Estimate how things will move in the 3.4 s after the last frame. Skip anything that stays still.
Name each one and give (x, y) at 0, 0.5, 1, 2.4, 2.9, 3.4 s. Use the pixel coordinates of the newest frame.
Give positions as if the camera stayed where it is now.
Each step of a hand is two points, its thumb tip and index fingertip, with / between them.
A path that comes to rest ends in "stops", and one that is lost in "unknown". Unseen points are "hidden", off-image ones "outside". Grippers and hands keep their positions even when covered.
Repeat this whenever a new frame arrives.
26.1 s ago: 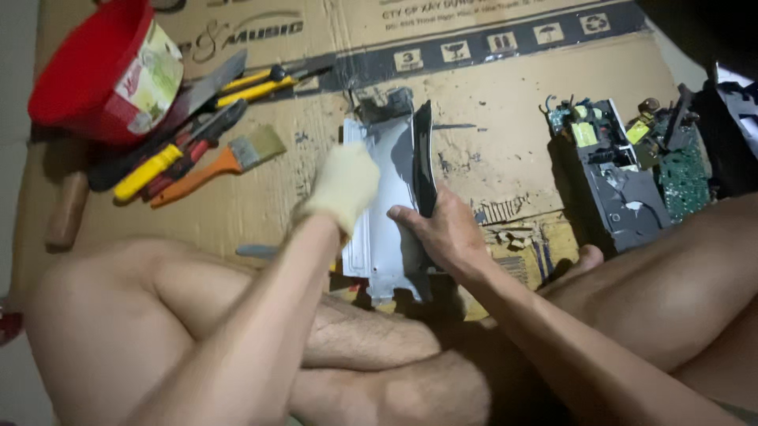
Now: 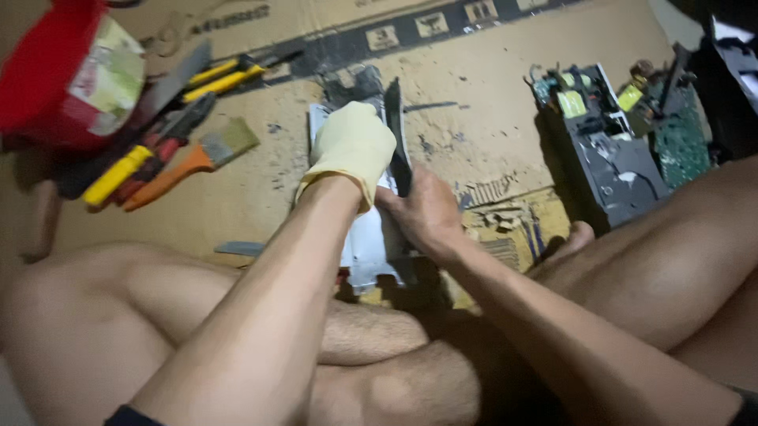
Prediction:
gray metal casing with black side panel: (370, 189) (408, 177) (409, 161) (458, 113) (468, 115) (476, 95)
orange-handled paintbrush: (203, 155) (203, 155) (203, 155) (203, 155) (262, 133) (361, 144)
small amber-handled screwdriver: hidden hidden (315, 213) (227, 178) stops
right hand: (372, 195)/(398, 194) (418, 179)/(452, 179) (391, 184)/(405, 181) (458, 147)/(470, 138) (451, 149)/(464, 145) (470, 138)/(469, 142)

